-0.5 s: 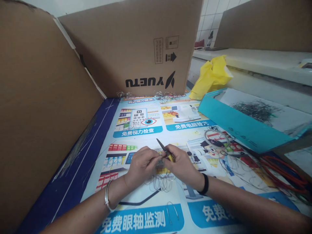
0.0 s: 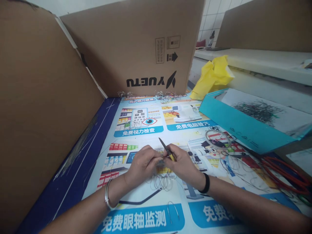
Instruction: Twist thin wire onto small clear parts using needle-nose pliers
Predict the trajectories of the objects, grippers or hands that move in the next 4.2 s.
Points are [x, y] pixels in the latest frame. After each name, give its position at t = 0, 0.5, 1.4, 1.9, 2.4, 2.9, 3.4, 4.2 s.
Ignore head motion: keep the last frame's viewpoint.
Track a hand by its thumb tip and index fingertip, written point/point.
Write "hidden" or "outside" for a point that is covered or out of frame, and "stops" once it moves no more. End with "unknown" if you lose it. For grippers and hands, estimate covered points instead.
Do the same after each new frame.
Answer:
yellow-handled needle-nose pliers: [169, 152] [168, 152] [169, 152] [169, 153] [169, 153] [169, 154] [172, 160] [171, 159]
looped thin wire piece with clear parts: [163, 174] [163, 175] [164, 175] [163, 175] [162, 175] [159, 175] [154, 173] [156, 173]
left hand: [162, 158]/[162, 160] [159, 156]/[160, 159] [161, 157]/[159, 160] [159, 156]/[159, 161] [159, 156]/[160, 158] [156, 154]/[156, 158] stops
right hand: [167, 158]/[166, 157] [166, 158]/[166, 158] [167, 157]/[165, 157] [166, 159]/[166, 159] [165, 158]/[165, 158] [165, 160]/[165, 159] [174, 163]/[173, 161] [178, 159]/[175, 161]

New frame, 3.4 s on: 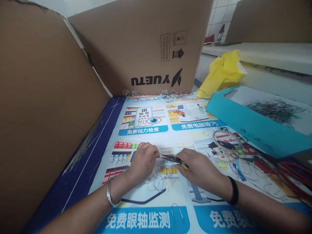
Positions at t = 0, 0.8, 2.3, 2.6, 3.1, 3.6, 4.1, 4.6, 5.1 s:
right hand: [179, 164]/[178, 162] [183, 160]/[180, 162] [182, 158]/[181, 161] [182, 157]/[181, 160] [182, 160]/[180, 161] [184, 159]/[180, 161] [184, 160]/[179, 160] [182, 160]/[179, 163] [183, 157]/[179, 159]

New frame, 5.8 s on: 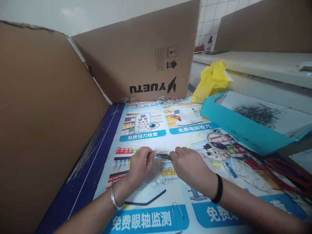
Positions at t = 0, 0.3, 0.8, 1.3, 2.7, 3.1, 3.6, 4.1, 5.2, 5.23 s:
looped thin wire piece with clear parts: [157, 171] [156, 171] [158, 170] [161, 169] [164, 172] [164, 171] [164, 171] [163, 171] [164, 174] [164, 174]
left hand: [153, 152]/[152, 155] [152, 152]/[151, 154] [153, 152]/[151, 156] [154, 153]/[152, 157] [155, 155]/[155, 161] [156, 155]/[156, 160] [157, 155]/[155, 160] [156, 156]/[155, 159] [158, 158]/[157, 161] [158, 158]/[157, 161]

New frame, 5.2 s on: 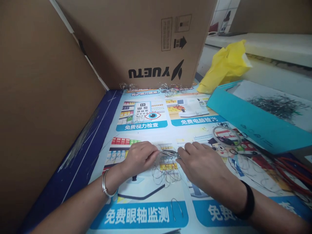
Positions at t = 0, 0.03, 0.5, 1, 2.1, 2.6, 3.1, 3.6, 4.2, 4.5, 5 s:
yellow-handled needle-nose pliers: [177, 155] [177, 155] [175, 157] [176, 157] [175, 158] [175, 157] [175, 157] [174, 156] [175, 153] [186, 166] [184, 199]
looped thin wire piece with clear parts: [164, 169] [164, 169] [164, 171] [166, 172] [169, 172] [168, 171] [168, 171] [168, 170] [166, 164] [159, 156] [159, 157]
left hand: [158, 151]/[157, 154] [158, 151]/[157, 154] [159, 153]/[158, 156] [158, 153]/[156, 158] [159, 153]/[157, 158] [158, 152]/[157, 157] [159, 153]/[158, 158] [157, 150]/[155, 156] [155, 147]/[152, 151] [151, 142]/[150, 144] [154, 146]/[153, 146]
right hand: [182, 158]/[183, 157] [182, 158]/[183, 157] [182, 158]/[181, 159] [186, 160]/[182, 160] [185, 163]/[182, 164] [180, 162]/[181, 161] [186, 161]/[182, 159] [187, 160]/[182, 161] [183, 155]/[182, 156] [193, 171]/[195, 168] [195, 194]/[193, 197]

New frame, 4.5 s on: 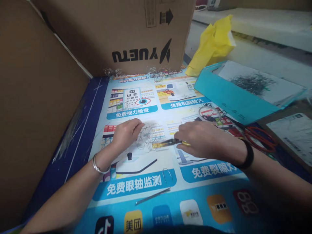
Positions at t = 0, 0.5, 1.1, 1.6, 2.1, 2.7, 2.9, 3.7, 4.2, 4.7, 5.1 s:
yellow-handled needle-nose pliers: [174, 141] [172, 166] [172, 138] [163, 126] [171, 126] [168, 139] [168, 138] [163, 149] [163, 149] [166, 150] [169, 148]
looped thin wire piece with clear parts: [150, 136] [151, 138] [153, 139] [153, 139] [153, 138] [153, 141] [153, 141] [150, 143] [151, 144] [152, 141] [154, 139]
short U-shaped wire: [167, 174] [167, 174] [154, 147] hidden hidden hidden hidden hidden hidden hidden hidden
left hand: [142, 125]/[141, 127] [145, 128]/[144, 129] [145, 127]/[145, 126] [148, 131]/[147, 135] [144, 124]/[144, 130] [144, 134]/[144, 139] [145, 134]/[145, 140] [144, 133]/[145, 135] [145, 136]/[147, 138] [147, 137]/[148, 139] [149, 137]/[151, 139]
right hand: [179, 144]/[182, 142] [181, 161]/[180, 164] [180, 136]/[176, 133] [172, 123]/[168, 121] [169, 131]/[170, 130] [166, 141]/[166, 139] [168, 140]/[167, 139] [160, 154]/[165, 163] [161, 154]/[164, 164] [160, 160]/[168, 163] [165, 158]/[172, 160]

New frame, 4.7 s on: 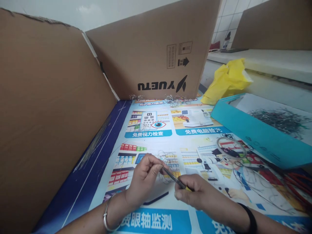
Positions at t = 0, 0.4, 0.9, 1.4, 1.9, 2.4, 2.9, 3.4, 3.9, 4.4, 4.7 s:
yellow-handled needle-nose pliers: [180, 183] [183, 182] [178, 182] [174, 183] [174, 183] [175, 183] [179, 189] [181, 185] [179, 184] [180, 182] [186, 172]
left hand: [161, 164]/[162, 167] [163, 165]/[165, 168] [159, 156]/[161, 162] [160, 159]/[163, 163] [160, 159]/[163, 163] [161, 160]/[165, 164] [163, 165]/[165, 169] [166, 165]/[166, 170] [162, 164]/[162, 170] [161, 161]/[161, 170] [161, 164]/[161, 169]
right hand: [173, 194]/[182, 200] [178, 193]/[186, 198] [179, 190]/[180, 201] [174, 189]/[176, 204] [174, 188]/[176, 202] [174, 191]/[179, 203] [174, 201]/[181, 206] [179, 195]/[183, 203] [176, 189]/[180, 200] [174, 188]/[180, 197] [180, 178]/[190, 182]

